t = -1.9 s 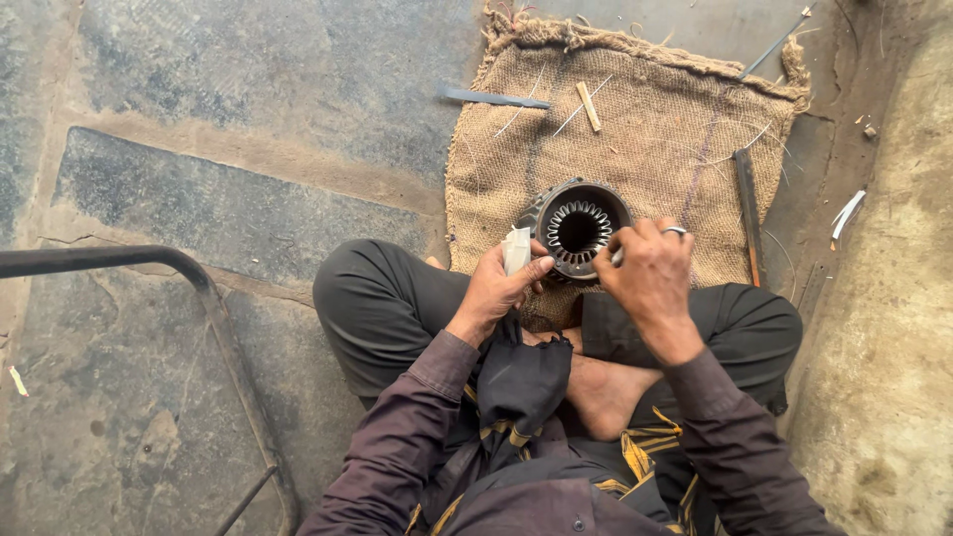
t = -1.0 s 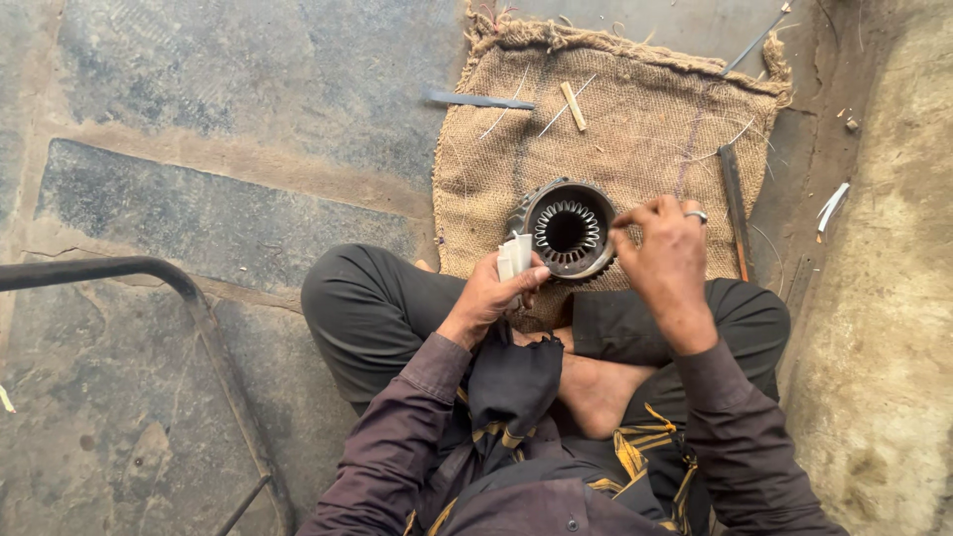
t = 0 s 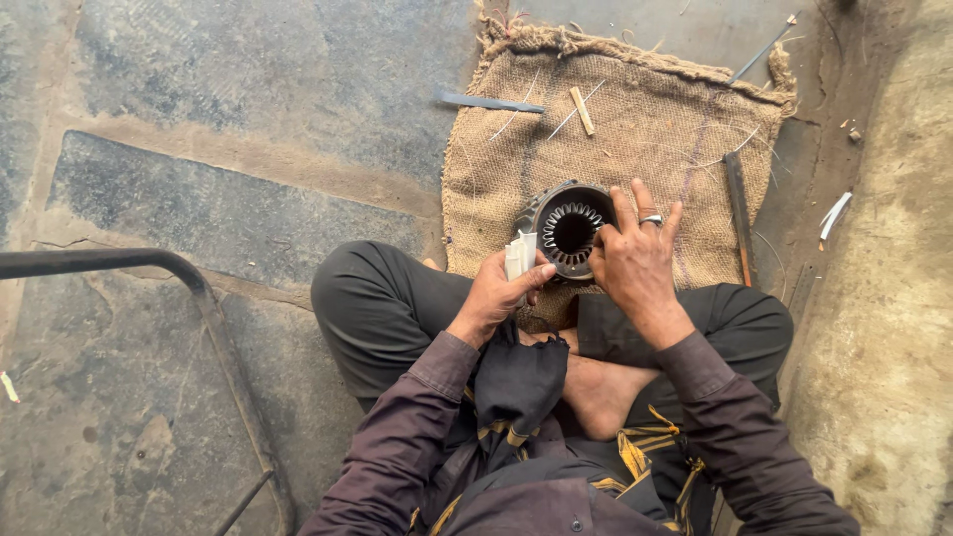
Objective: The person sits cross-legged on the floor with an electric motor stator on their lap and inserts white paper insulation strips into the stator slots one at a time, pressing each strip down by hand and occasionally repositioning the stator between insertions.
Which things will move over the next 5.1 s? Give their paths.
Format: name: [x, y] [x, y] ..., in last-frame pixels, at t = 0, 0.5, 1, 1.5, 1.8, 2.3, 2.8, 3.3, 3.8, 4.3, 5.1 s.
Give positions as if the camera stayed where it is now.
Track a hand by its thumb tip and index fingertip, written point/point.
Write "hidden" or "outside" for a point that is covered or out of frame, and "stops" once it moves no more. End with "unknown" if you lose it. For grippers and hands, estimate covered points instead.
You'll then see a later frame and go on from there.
bundle of white paper strips: [521, 256] [521, 257] [520, 255] [547, 277] [529, 261] [529, 262] [529, 261] [529, 262] [550, 304] [543, 285] [541, 284]
white paper strip: hidden [599, 243] [586, 273] [569, 313] hidden hidden hidden hidden hidden hidden hidden
left hand: [550, 269]/[546, 267] [550, 268]/[547, 267] [550, 267]/[546, 265] [565, 297]/[571, 280] [554, 275]/[552, 272] [556, 272]/[551, 270] [555, 270]/[551, 268] [554, 271]/[550, 269] [569, 316]/[577, 305] [565, 298]/[564, 299] [565, 292]/[571, 292]
right hand: [601, 251]/[610, 246] [605, 244]/[611, 239] [603, 242]/[609, 239] [603, 301]/[607, 287] [607, 238]/[614, 231] [598, 243]/[607, 245] [600, 248]/[609, 241] [596, 247]/[605, 241] [573, 310]/[576, 294] [598, 285]/[597, 272] [584, 292]/[584, 277]

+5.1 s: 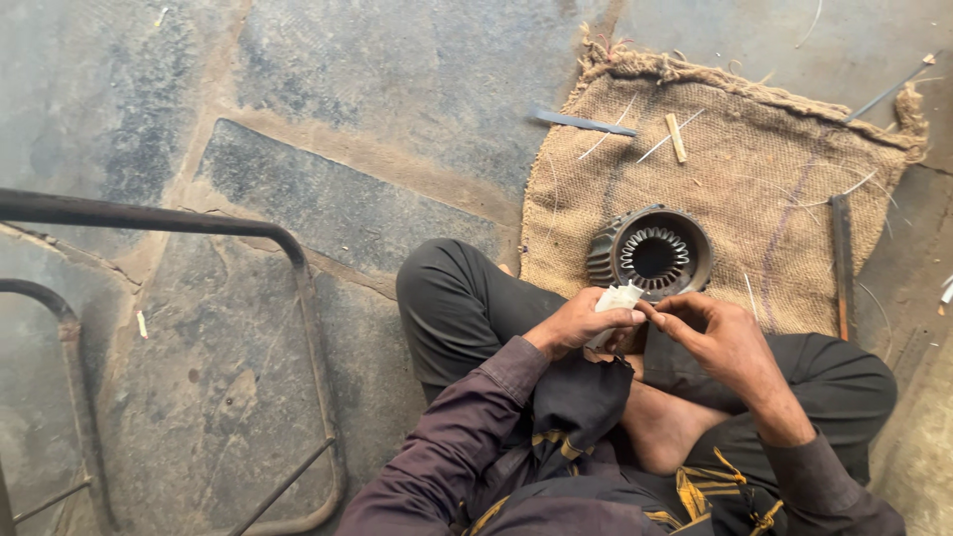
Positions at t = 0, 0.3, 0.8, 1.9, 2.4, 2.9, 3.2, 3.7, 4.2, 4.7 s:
bundle of white paper strips: [615, 305] [616, 305] [615, 296] [616, 293] [614, 292] [614, 291] [611, 292] [604, 296] [601, 294] [598, 289]
left hand: [639, 316]/[645, 318] [641, 315]/[653, 316] [648, 314]/[641, 304] [646, 310]/[641, 300] [643, 304]/[641, 301] [644, 308]/[641, 298] [644, 306]/[638, 298] [621, 310]/[621, 310] [619, 301]/[619, 308] [616, 297]/[616, 302]
right hand: [660, 319]/[661, 304] [659, 322]/[663, 310] [653, 335]/[645, 315] [654, 331]/[642, 311] [655, 329]/[645, 304] [651, 331]/[641, 307] [695, 297]/[699, 276] [692, 265]/[696, 253] [688, 267]/[694, 252] [691, 253]/[697, 257]

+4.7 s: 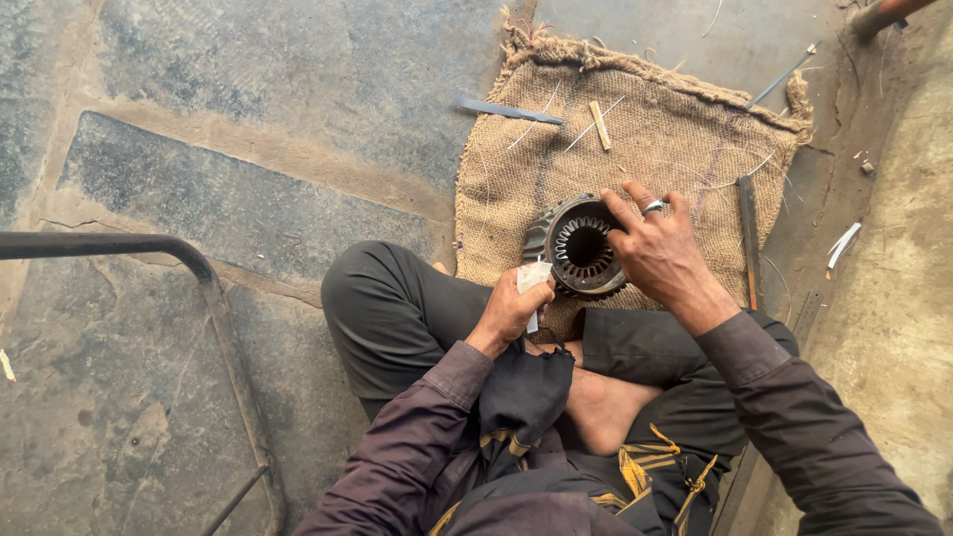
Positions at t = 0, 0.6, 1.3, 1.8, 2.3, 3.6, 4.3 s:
bundle of white paper strips: [533, 281] [532, 279] [537, 282] [538, 278] [553, 295] [535, 280] [536, 280]
white paper strip: hidden hidden hidden [620, 244] [567, 283] hidden hidden
left hand: [550, 288]/[551, 293] [550, 287]/[551, 292] [558, 288]/[553, 295] [562, 282]/[561, 281] [577, 315]/[577, 297] [560, 275]/[561, 275] [562, 275]/[562, 277]
right hand: [617, 239]/[623, 244] [623, 233]/[628, 224] [614, 256]/[624, 246] [632, 247]/[638, 239] [579, 295]/[585, 282] [614, 249]/[621, 241] [619, 239]/[622, 236]

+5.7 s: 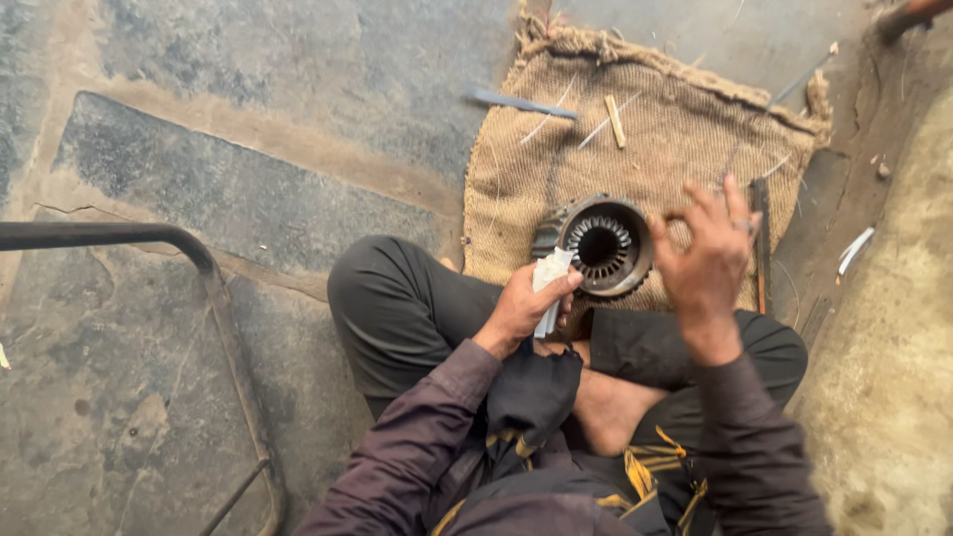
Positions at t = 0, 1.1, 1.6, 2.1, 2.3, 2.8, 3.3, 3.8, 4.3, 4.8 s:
white paper strip: hidden hidden [604, 220] [608, 219] [606, 292] [581, 305] [554, 295] hidden hidden hidden
left hand: [576, 277]/[575, 280] [575, 274]/[576, 279] [574, 275]/[574, 278] [571, 275]/[572, 276] [577, 282]/[580, 278] [579, 292]/[582, 280] [542, 265]/[579, 271] [573, 286]/[580, 270] [570, 281]/[576, 269] [553, 265]/[575, 265]
right hand: [645, 223]/[656, 228] [603, 232]/[608, 217] [605, 226]/[613, 216] [626, 224]/[627, 211] [627, 280]/[625, 263] [586, 278]/[599, 282] [551, 284]/[570, 276] [602, 235]/[602, 213] [604, 227]/[592, 214] [612, 306]/[616, 287]

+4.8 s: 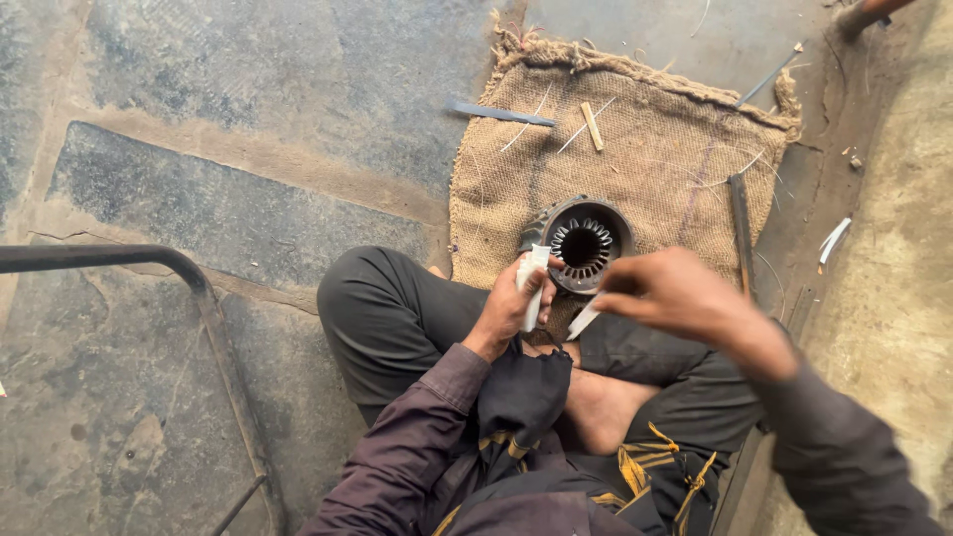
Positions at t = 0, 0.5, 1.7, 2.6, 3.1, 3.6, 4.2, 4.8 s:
bundle of white paper strips: [532, 278] [543, 276] [516, 265] stops
white paper strip: [584, 317] [549, 276] hidden hidden hidden hidden hidden hidden
white paper strip: hidden hidden [571, 230] [551, 245] hidden hidden hidden hidden
left hand: [537, 267]/[559, 266] [550, 289]/[560, 258] [543, 269]/[538, 247] [496, 250]/[538, 250] [533, 263]/[536, 245] [543, 274]/[538, 246] stops
right hand: [595, 303]/[598, 285] [547, 287]/[553, 283] [617, 226]/[597, 213] [572, 279]/[573, 264] [532, 315]/[531, 302] [581, 229]/[576, 222] [571, 222]/[585, 216] [627, 206]/[637, 206]

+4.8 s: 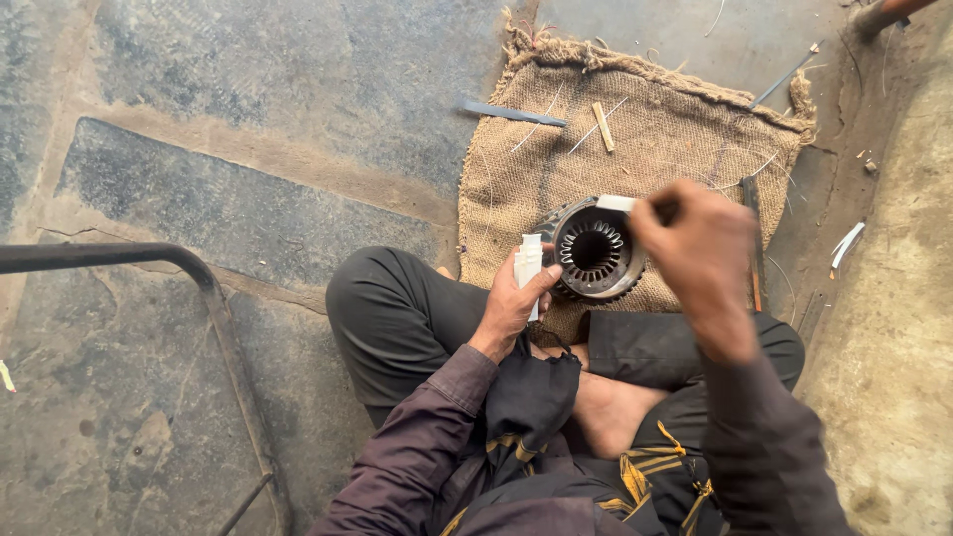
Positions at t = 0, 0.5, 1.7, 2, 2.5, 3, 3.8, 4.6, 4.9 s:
white paper strip: [616, 204] [535, 309] hidden hidden hidden hidden hidden hidden hidden
right hand: [640, 209]/[650, 210] [538, 312]/[542, 312] [604, 221]/[606, 219] [639, 261]/[644, 250] [553, 310]/[557, 300] [601, 228]/[604, 225] [547, 320]/[551, 310] [587, 245]/[586, 231] [574, 244]/[568, 233]

